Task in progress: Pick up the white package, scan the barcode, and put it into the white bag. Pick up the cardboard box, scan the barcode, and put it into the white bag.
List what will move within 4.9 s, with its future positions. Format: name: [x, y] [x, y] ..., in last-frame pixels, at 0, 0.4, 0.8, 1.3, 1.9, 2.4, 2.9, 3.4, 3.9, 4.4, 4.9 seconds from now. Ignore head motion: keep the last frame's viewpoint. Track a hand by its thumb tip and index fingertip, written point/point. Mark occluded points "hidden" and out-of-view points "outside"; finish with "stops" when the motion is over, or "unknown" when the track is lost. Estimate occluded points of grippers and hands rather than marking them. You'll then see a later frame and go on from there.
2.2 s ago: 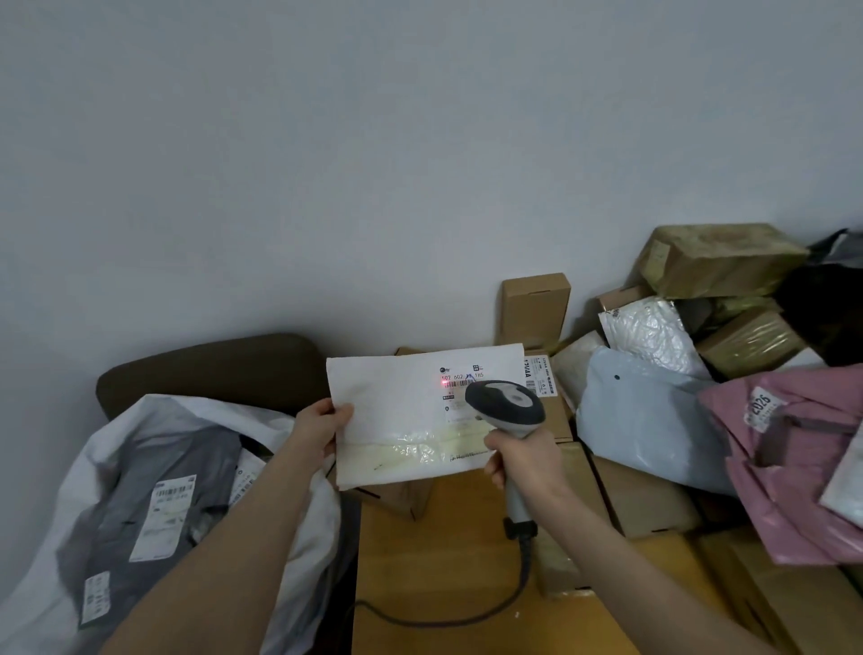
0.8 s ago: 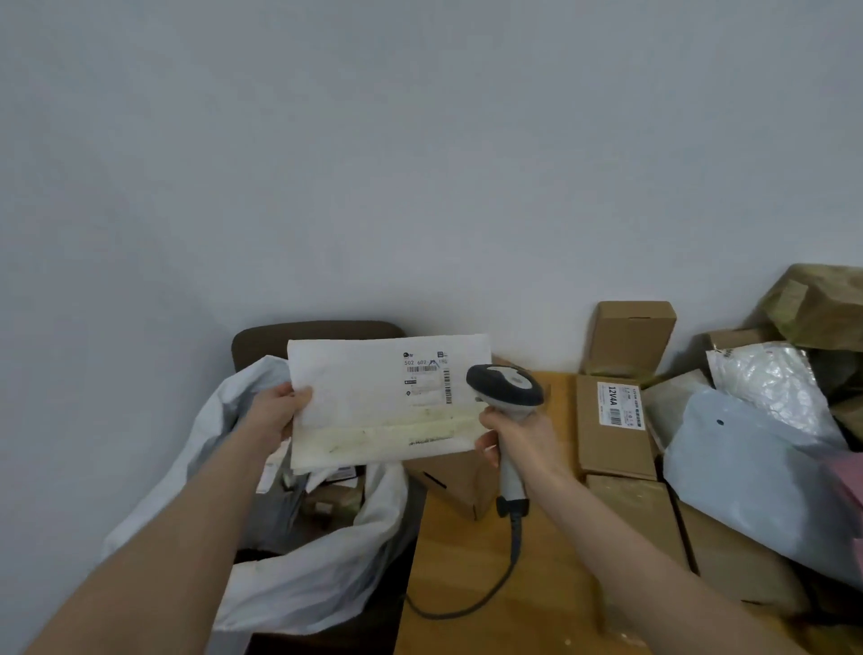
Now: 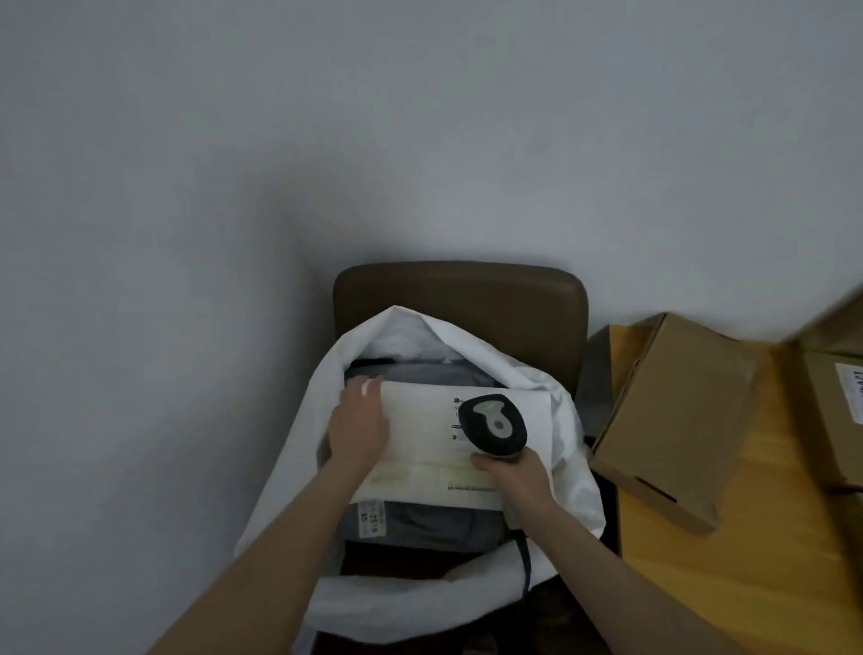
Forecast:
white padded envelope: [452, 443] [441, 434] [438, 438] [427, 516] [427, 528] [443, 532] stops
handheld barcode scanner: [495, 435] [473, 414] [523, 415] [518, 435] [535, 458] [715, 448] [791, 474] outside outside outside outside
large flat cardboard box: [678, 416] [678, 416] [678, 416] [678, 416] [678, 416] [678, 416] [707, 420] [825, 402] [771, 460] [777, 444] [793, 392]
left hand: [384, 412]/[377, 374] [444, 485]/[436, 402] [472, 474]/[464, 392] [440, 545]/[424, 455] [427, 529]/[428, 448] [577, 421]/[564, 385] [663, 440]/[625, 440] [744, 457]/[721, 387] [736, 451]/[682, 420] [721, 456]/[706, 439] [720, 435]/[710, 421]
right hand: [469, 463]/[481, 454] [452, 438]/[463, 426] [504, 435]/[511, 432] [494, 453]/[509, 438] [509, 472]/[516, 467] [675, 454]/[674, 463] [752, 481]/[754, 479] outside outside outside outside

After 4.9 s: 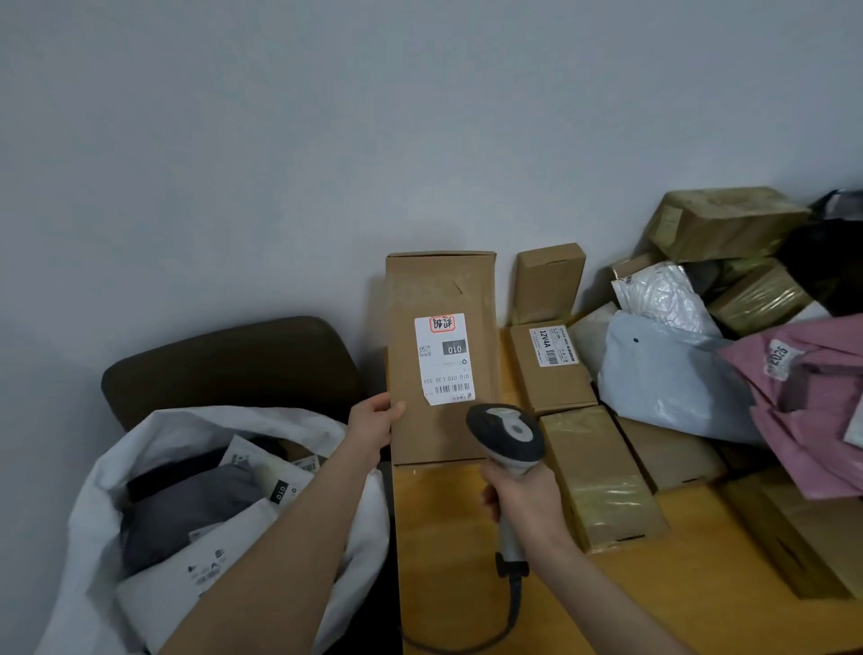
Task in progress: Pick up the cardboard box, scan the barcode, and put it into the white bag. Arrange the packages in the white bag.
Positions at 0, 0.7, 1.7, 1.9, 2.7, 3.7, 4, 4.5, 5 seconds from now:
handheld barcode scanner: [507, 448] [511, 469] [392, 427] [318, 456] [207, 480] [229, 466] [235, 440] [257, 468] [276, 590]
large flat cardboard box: [442, 358] [449, 364] [312, 453] [209, 558] [202, 482] [158, 484] [169, 468] [148, 502] [153, 515]
large white woven bag: [216, 537] [216, 537] [216, 537] [216, 537] [216, 537] [206, 534] [198, 522] [190, 539] [190, 556]
left hand: [402, 404]/[403, 397] [400, 408]/[400, 399] [261, 489]/[267, 481] [143, 569]/[160, 564] [178, 547]/[190, 490] [86, 416]/[92, 413] [97, 389]/[104, 384] [171, 504]/[157, 473] [232, 651]/[228, 638]
right hand: [483, 473]/[483, 488] [489, 500]/[490, 517] [374, 457]/[374, 464] [305, 492]/[307, 498] [201, 518]/[201, 495] [215, 485]/[230, 478] [230, 462]/[241, 455] [252, 497]/[267, 490] [278, 632]/[284, 618]

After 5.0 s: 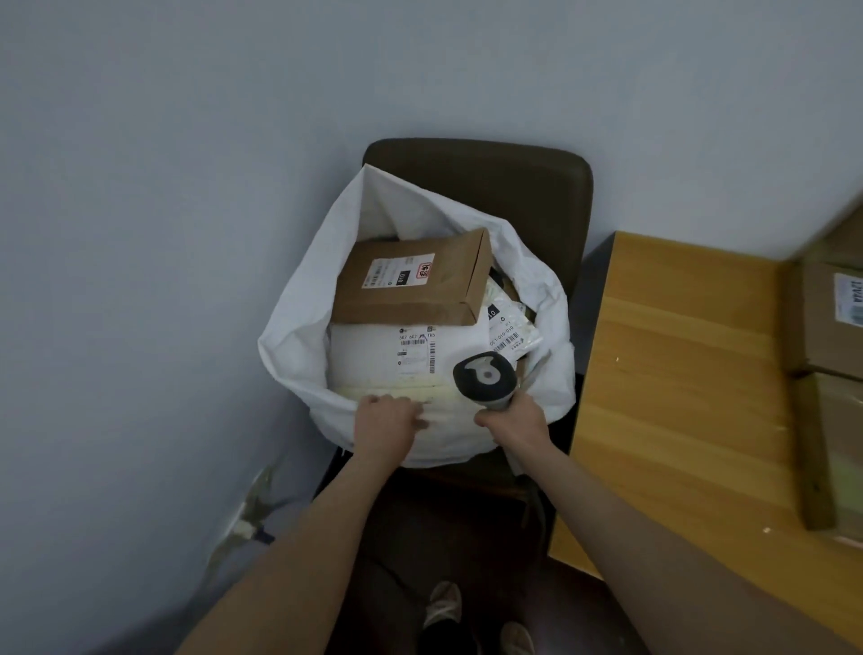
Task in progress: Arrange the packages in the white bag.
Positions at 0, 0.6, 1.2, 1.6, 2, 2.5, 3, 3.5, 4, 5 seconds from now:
handheld barcode scanner: [487, 385] [533, 262] [596, 300] [593, 323] [596, 289] [554, 252] [525, 261] [565, 83] [622, 90] [486, 184]
large flat cardboard box: [411, 280] [411, 280] [411, 280] [411, 280] [411, 280] [365, 257] [381, 189] stops
large white woven bag: [415, 324] [430, 316] [424, 297] [429, 289] [432, 276] [399, 297] [398, 311] [399, 257] [422, 250] [423, 250]
left hand: [427, 413]/[420, 404] [425, 308]/[417, 312] [534, 263]/[547, 219] [540, 205]/[546, 211] [540, 164]/[551, 169] [431, 231]/[431, 205] [314, 253]/[269, 249] [327, 74]/[332, 90] [306, 75]/[316, 85] [428, 76]/[440, 83]
right hand: [478, 418]/[488, 410] [522, 294]/[529, 291] [583, 332]/[593, 319] [569, 333]/[576, 336] [571, 320]/[578, 314] [527, 267]/[539, 277] [506, 283]/[513, 287] [536, 125]/[542, 124] [596, 131]/[600, 124] [482, 213]/[490, 208]

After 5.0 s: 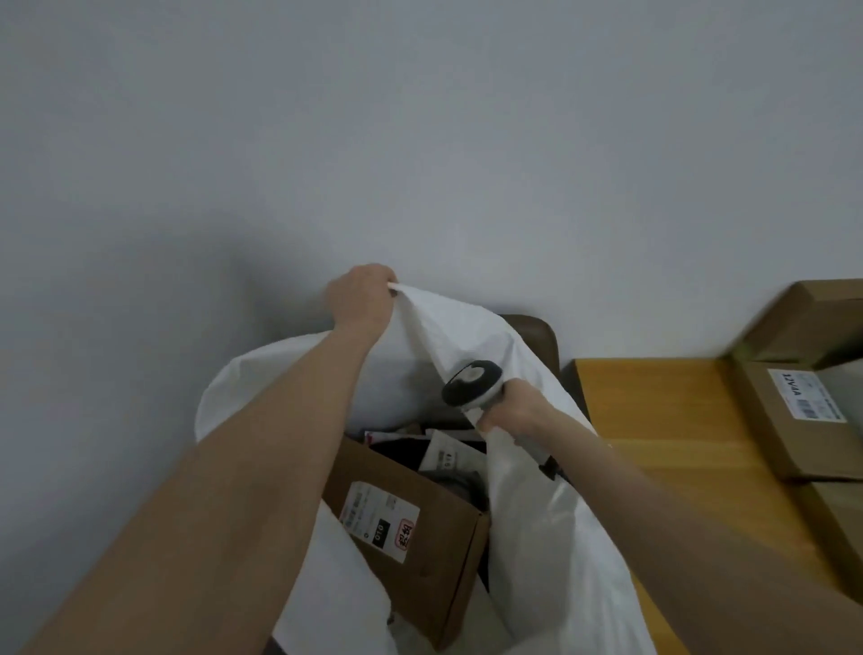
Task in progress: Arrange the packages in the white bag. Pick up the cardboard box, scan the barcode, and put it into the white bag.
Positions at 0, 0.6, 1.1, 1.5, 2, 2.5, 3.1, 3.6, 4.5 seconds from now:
handheld barcode scanner: [476, 390] [498, 407] [507, 524] [498, 544] [499, 546] [534, 496] [578, 492] [455, 489] [559, 442]
large flat cardboard box: [402, 533] [417, 551] [351, 509] stops
large white woven bag: [425, 479] [434, 512] [425, 515] [419, 487] [408, 523] [422, 502] [417, 538] [402, 527] [428, 529]
left hand: [380, 287]/[391, 287] [444, 494]/[431, 461] outside/[472, 640] [315, 497]/[330, 477] [319, 621]/[326, 605] [323, 542]/[325, 525] [435, 580]/[422, 528] [424, 401]/[380, 416] [464, 464]/[451, 438]
right hand: [484, 426]/[486, 414] [497, 438]/[507, 426] [506, 573]/[518, 549] [498, 618]/[505, 583] [522, 591]/[521, 565] [547, 536]/[550, 526] [578, 533]/[586, 529] [473, 513]/[473, 500] [573, 470]/[579, 472]

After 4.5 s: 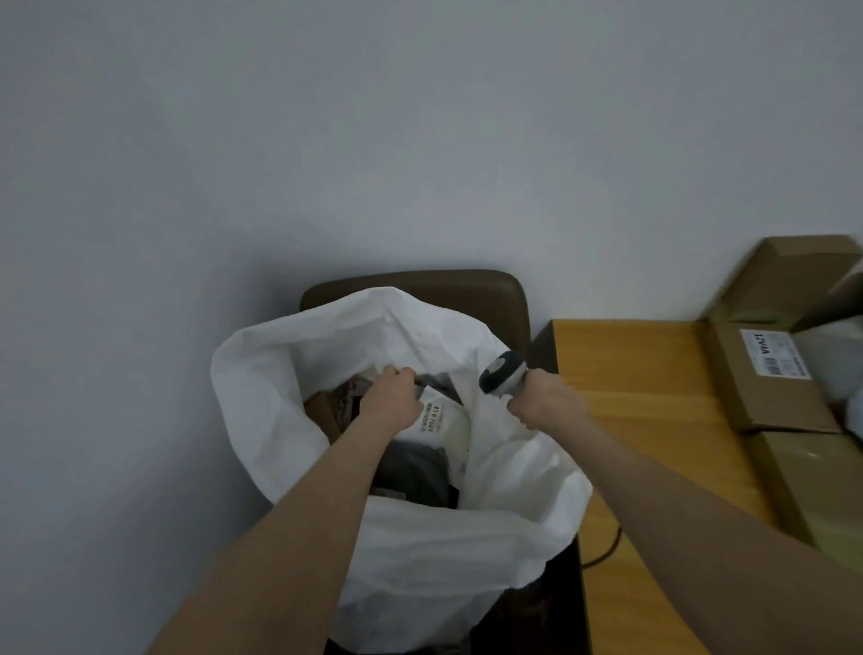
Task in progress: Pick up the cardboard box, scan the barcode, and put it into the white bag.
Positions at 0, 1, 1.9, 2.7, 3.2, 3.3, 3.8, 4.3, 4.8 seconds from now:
handheld barcode scanner: [504, 375] outside outside outside outside outside outside outside outside
large white woven bag: [402, 466] [383, 449] stops
small taped cardboard box: [812, 489] [812, 489] [788, 512] outside [854, 389] [844, 377] [791, 344] [794, 348] [822, 353]
left hand: [420, 394]/[412, 374] [685, 502]/[680, 463] [860, 509]/[805, 500] [852, 428]/outside outside/[849, 417] outside/[825, 403] [797, 387]/[768, 364] [784, 388]/[748, 363] [795, 395]/[757, 368]
right hand: [514, 400]/[521, 402] [838, 593]/[835, 597] outside outside outside outside outside outside outside

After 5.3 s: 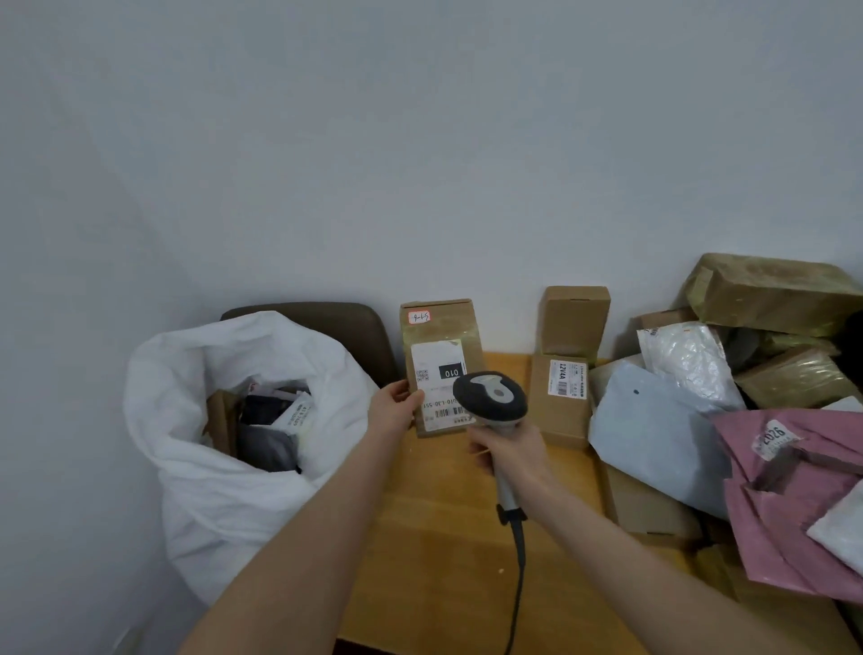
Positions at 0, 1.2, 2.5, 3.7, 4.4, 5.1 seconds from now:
handheld barcode scanner: [494, 411] [365, 377] [576, 388] [499, 374] [468, 402] [369, 370]
small taped cardboard box: [444, 366] [299, 406] [294, 413] stops
cardboard box labelled 12V4A: [560, 398] [560, 398] [538, 396] [457, 372] [455, 379] [315, 374]
left hand: [419, 391]/[407, 382] [287, 421]/[274, 419] [522, 397]/[517, 402] [423, 365]/[417, 363] [406, 376]/[395, 372] [265, 371]/[255, 365]
right hand: [467, 432]/[472, 429] [349, 385]/[354, 389] [555, 391]/[570, 392] [475, 381]/[482, 388] [448, 421]/[443, 426] [350, 389]/[349, 392]

